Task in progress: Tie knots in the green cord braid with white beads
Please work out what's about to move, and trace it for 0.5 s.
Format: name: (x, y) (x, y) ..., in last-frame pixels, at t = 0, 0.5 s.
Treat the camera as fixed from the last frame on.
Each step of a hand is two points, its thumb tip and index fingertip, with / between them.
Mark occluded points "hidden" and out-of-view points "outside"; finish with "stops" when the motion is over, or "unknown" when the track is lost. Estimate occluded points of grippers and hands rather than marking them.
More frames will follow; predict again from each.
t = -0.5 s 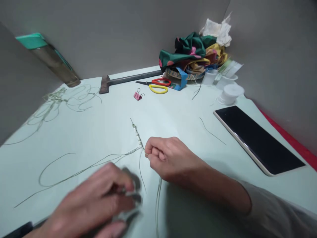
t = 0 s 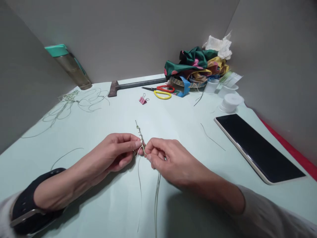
left hand: (149, 144)/(142, 152) (144, 141)/(141, 154)
right hand: (150, 158)/(148, 161) (149, 164)/(144, 167)

